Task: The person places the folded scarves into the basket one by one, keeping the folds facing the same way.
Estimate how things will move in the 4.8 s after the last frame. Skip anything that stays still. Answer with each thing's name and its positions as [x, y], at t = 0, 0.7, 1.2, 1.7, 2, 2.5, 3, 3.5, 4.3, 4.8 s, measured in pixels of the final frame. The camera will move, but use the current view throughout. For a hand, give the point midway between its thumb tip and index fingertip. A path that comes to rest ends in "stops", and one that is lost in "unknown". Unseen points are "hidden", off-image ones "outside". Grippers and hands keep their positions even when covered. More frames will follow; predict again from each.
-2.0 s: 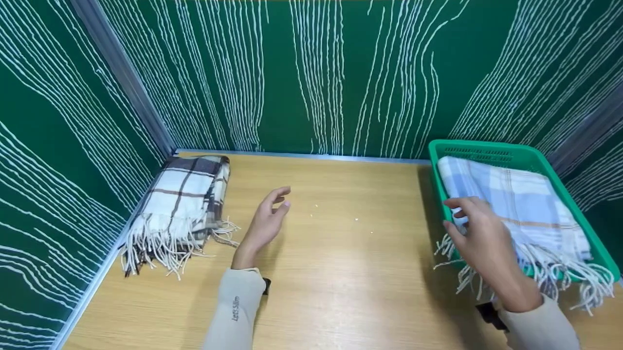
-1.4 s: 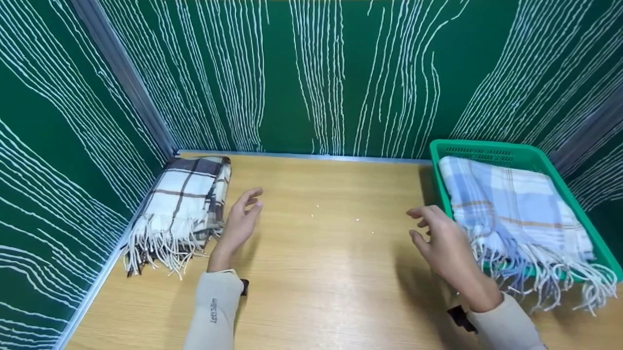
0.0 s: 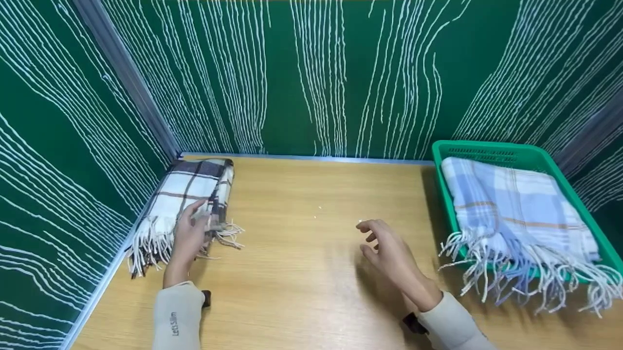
brown and white plaid fringed scarf: [189, 202] [189, 202] [189, 202] [189, 205] [191, 206] [193, 207] [193, 206] [194, 207] [209, 214] [215, 217]
left hand: [218, 204] [186, 212] [177, 218] [172, 223] [173, 228] [176, 232] [173, 229] [174, 229] [184, 233] [190, 233]
right hand: [374, 235] [365, 239] [365, 241] [361, 241] [358, 242] [356, 244] [357, 243] [352, 239] [339, 235] [327, 235]

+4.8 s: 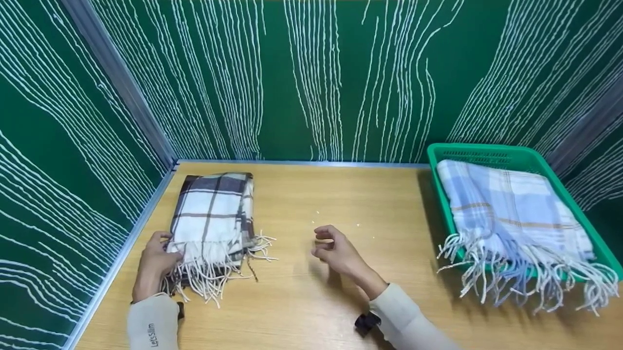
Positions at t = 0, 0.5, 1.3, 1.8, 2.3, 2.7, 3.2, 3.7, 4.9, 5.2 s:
brown and white plaid fringed scarf: [213, 224] [218, 225] [224, 227] [227, 229] [231, 231] [236, 234] [241, 236] [244, 238] [248, 240] [249, 240]
left hand: [188, 241] [193, 243] [198, 245] [201, 246] [205, 249] [210, 251] [216, 253] [218, 256] [224, 246] [226, 248]
right hand: [326, 240] [315, 239] [306, 240] [299, 236] [294, 231] [292, 231] [291, 234] [291, 239] stops

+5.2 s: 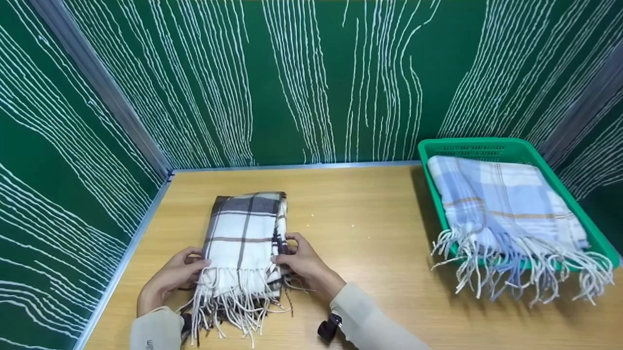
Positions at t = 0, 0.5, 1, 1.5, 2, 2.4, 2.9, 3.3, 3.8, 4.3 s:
brown and white plaid fringed scarf: [244, 247] [250, 248] [264, 246] [279, 241] [288, 235] [299, 232] [311, 227] [321, 224] [336, 220] [348, 216]
left hand: [222, 256] [227, 256] [240, 249] [253, 243] [264, 238] [273, 235] [285, 230] [295, 229] [309, 224] [321, 220]
right hand: [289, 247] [294, 246] [308, 242] [324, 239] [336, 234] [346, 230] [360, 226] [372, 223] [388, 217] [403, 213]

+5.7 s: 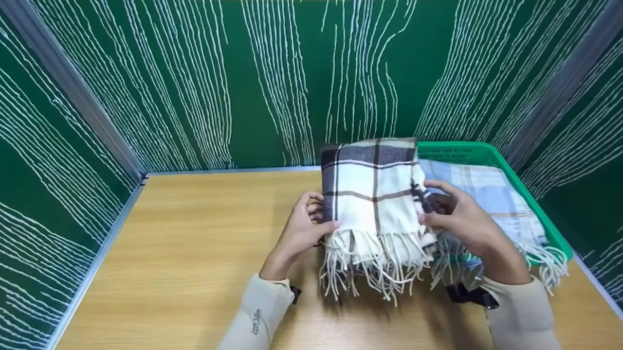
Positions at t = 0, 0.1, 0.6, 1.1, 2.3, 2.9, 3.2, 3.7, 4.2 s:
brown and white plaid fringed scarf: [376, 203] [378, 202] [393, 197] [407, 196] [455, 186] [475, 181] [486, 178] [475, 196] [474, 198]
left hand: [345, 210] [348, 210] [361, 205] [376, 204] [418, 197] [437, 195] [446, 194] [455, 200] [470, 216]
right hand: [433, 197] [436, 195] [453, 190] [471, 188] [523, 178] [550, 171] [561, 168] [537, 183] [526, 197]

